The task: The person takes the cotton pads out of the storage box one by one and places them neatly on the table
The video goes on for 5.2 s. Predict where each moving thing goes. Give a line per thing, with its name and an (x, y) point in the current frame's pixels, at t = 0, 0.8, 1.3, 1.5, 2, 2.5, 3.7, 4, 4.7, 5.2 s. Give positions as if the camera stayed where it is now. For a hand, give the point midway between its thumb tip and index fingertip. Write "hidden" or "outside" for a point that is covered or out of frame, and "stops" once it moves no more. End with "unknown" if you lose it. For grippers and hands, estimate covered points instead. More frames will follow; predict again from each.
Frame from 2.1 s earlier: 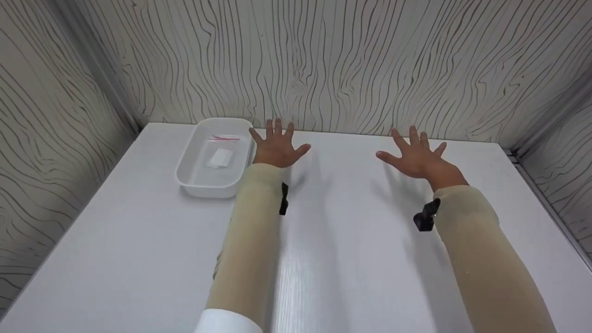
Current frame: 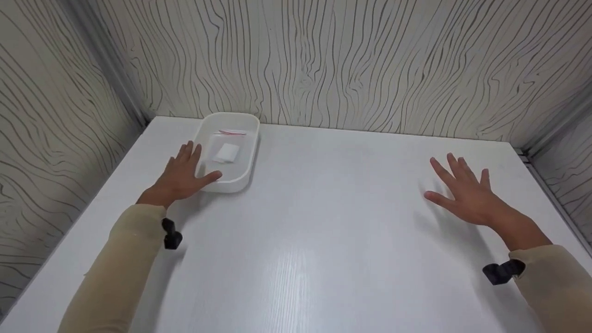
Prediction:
white plastic storage box: (227, 152) (227, 152) (227, 155) (227, 156) (230, 160) (232, 165) (247, 175) (251, 177) (267, 185) (273, 188)
cotton pad in clear zip bag: (227, 148) (227, 148) (228, 151) (228, 152) (231, 156) (233, 160) (247, 170) (251, 172) (266, 179) (270, 181)

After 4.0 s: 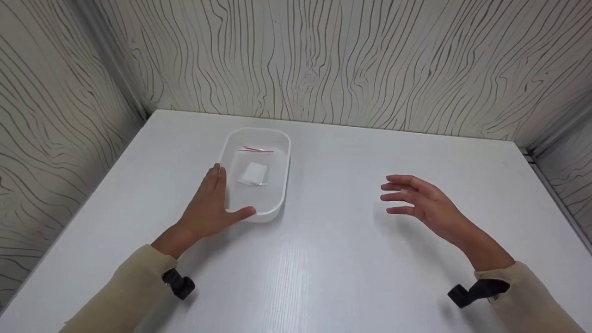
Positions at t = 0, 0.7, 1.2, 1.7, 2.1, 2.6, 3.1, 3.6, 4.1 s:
white plastic storage box: (253, 173) (270, 181) (275, 184) (285, 190) (286, 192) stops
cotton pad in clear zip bag: (253, 167) (269, 175) (273, 177) (280, 182) (284, 184) stops
left hand: (244, 196) (262, 205) (268, 208) (279, 215) (282, 218) unknown
right hand: (398, 194) (380, 191) (360, 180) (340, 176) (322, 179) (309, 178) (302, 179) (297, 179) (296, 175)

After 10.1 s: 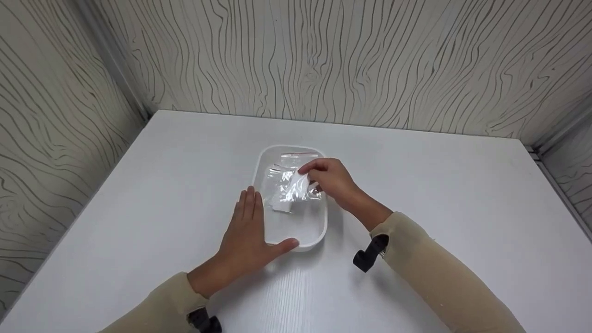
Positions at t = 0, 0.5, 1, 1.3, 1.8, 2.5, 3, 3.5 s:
cotton pad in clear zip bag: (300, 178) (311, 176) (320, 175) (328, 174) (348, 176) (372, 180) (393, 188) (411, 193)
right hand: (312, 183) (324, 182) (335, 181) (343, 181) (363, 182) (387, 187) (408, 194) (423, 200)

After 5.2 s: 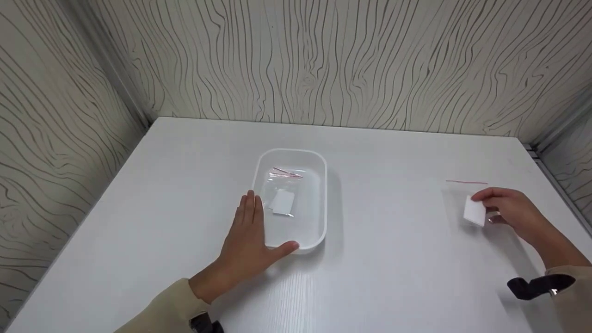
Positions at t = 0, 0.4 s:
cotton pad in clear zip bag: (470, 205) (482, 205)

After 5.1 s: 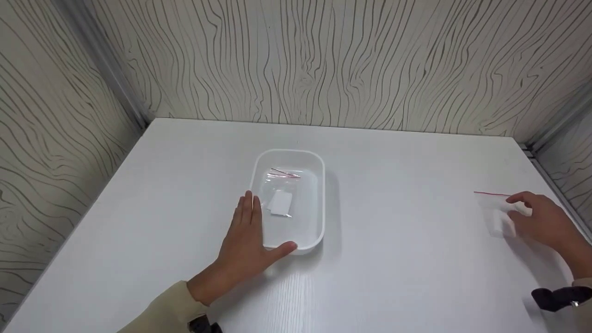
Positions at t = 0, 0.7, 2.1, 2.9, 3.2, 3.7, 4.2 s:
right hand: (515, 213) (502, 209) (478, 209) (458, 213) (451, 213) (440, 214) (431, 216)

